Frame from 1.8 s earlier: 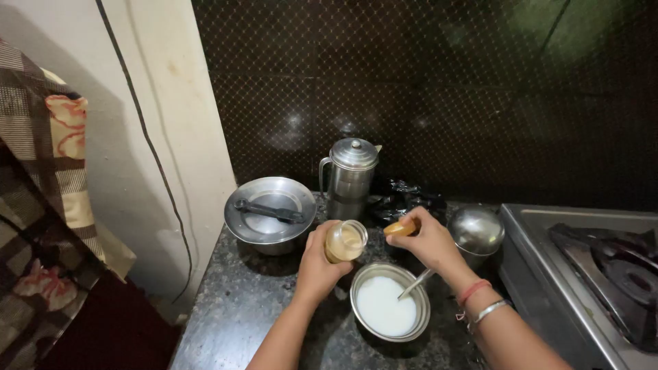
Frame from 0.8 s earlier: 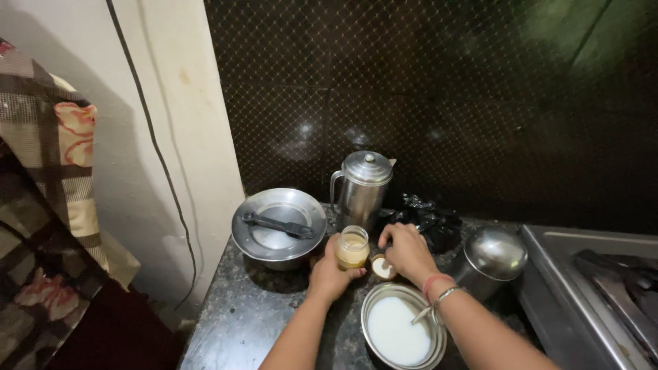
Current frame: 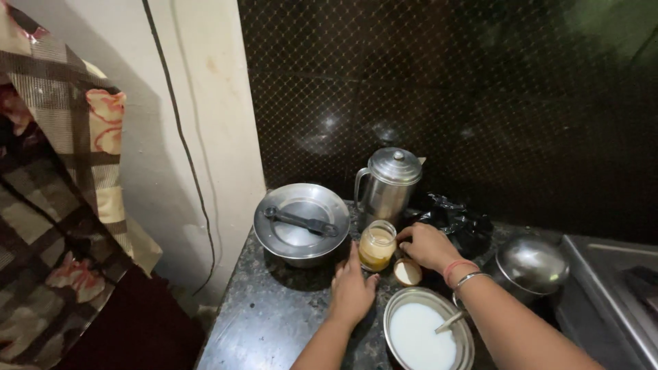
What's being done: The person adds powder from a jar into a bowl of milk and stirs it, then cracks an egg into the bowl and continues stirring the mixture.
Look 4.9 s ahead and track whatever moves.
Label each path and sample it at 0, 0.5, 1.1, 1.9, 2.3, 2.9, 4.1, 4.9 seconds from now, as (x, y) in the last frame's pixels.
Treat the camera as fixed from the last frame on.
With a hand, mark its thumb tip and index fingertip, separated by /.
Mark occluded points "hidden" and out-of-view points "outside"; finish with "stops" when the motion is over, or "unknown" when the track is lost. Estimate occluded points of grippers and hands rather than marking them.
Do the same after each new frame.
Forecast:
small glass powder jar: (376, 247) (374, 244) (370, 242) (370, 242) (370, 242) (370, 242) (386, 258) (385, 270)
black plastic measuring spoon: (300, 222) (300, 222) (300, 222) (279, 209) (271, 204) (398, 163) (418, 244) (433, 270)
left hand: (376, 278)/(350, 241) (409, 222)/(373, 183) (384, 153)/(352, 121) (328, 152)/(300, 128) (336, 162)/(307, 137) (349, 193)/(336, 177) (391, 275)/(384, 233) (383, 294)/(383, 245)
right hand: (403, 246)/(400, 239) (450, 203)/(445, 196) (440, 182)/(435, 173) (304, 216)/(306, 200) (312, 216)/(315, 198) (408, 170)/(406, 158) (411, 243)/(406, 232) (463, 258)/(450, 258)

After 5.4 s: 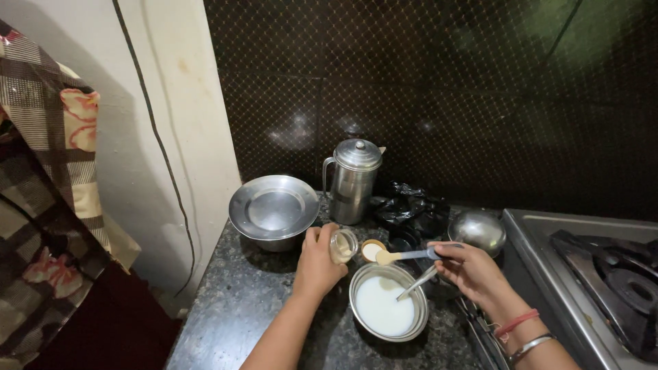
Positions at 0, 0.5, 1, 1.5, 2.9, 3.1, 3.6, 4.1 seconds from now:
black plastic measuring spoon: (411, 255) (413, 264) (386, 236) (362, 248) (403, 248) (413, 264) (416, 273) (386, 242)
right hand: (441, 246)/(431, 247) (443, 255)/(434, 250) (413, 226)/(405, 224) (370, 237)/(364, 239) (437, 241)/(424, 242) (444, 252)/(432, 255) (448, 265)/(436, 262) (412, 230)/(404, 229)

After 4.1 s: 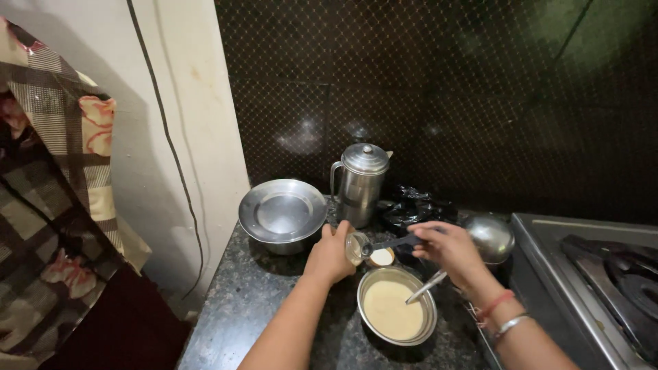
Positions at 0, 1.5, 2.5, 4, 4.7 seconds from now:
black plastic measuring spoon: (395, 243) (415, 265) (389, 239) (374, 233) (362, 219)
left hand: (350, 270)/(350, 231) (350, 267)/(347, 229) (348, 268)/(345, 228) (355, 266)/(348, 230) (351, 268)/(326, 235)
right hand: (420, 230)/(413, 230) (448, 253)/(434, 253) (421, 233)/(411, 231) (385, 224)/(383, 218) (399, 259)/(403, 254)

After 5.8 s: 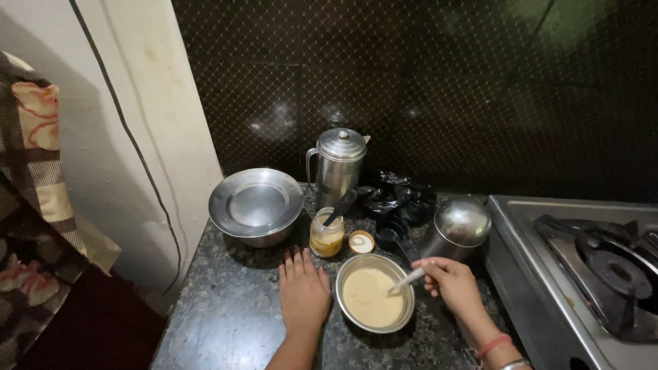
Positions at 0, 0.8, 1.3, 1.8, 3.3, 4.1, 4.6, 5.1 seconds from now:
right hand: (426, 263)/(415, 266) (425, 261)/(417, 266) (433, 252)/(426, 256) (426, 254)/(417, 256) (432, 254)/(423, 263) (432, 257)/(426, 262) (430, 254)/(423, 259) (420, 260)/(411, 266)

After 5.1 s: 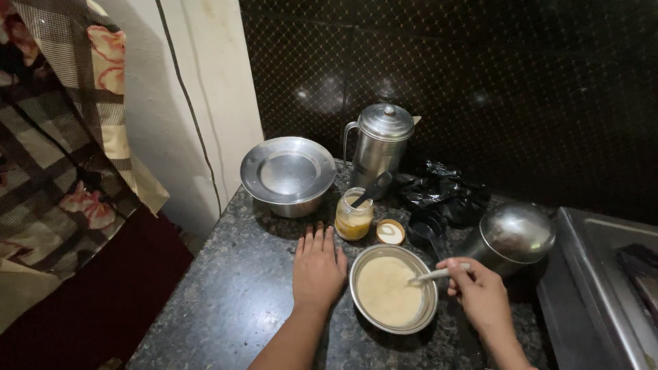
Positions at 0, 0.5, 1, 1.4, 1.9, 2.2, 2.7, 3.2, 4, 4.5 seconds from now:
steel spoon: (434, 275) (443, 278) (435, 275) (435, 276) (441, 276) (424, 267) (435, 274) (421, 274) (442, 282) (442, 280)

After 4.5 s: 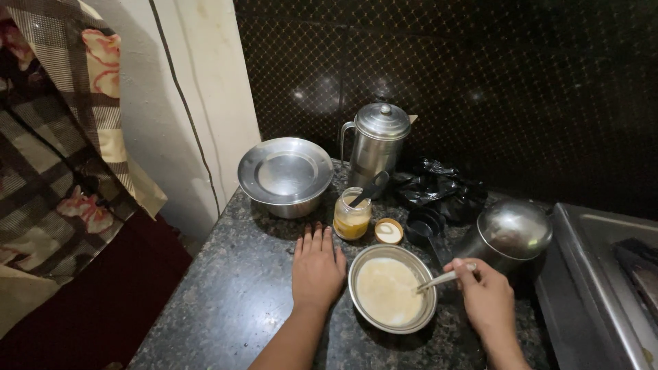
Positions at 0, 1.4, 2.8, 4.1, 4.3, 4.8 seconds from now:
steel spoon: (441, 279) (439, 273) (435, 284) (424, 284) (424, 280) (417, 272)
right hand: (456, 261)/(450, 269) (458, 259)/(451, 264) (450, 266)/(442, 274) (461, 267)/(446, 274) (444, 271)/(432, 272) (444, 263)/(432, 264)

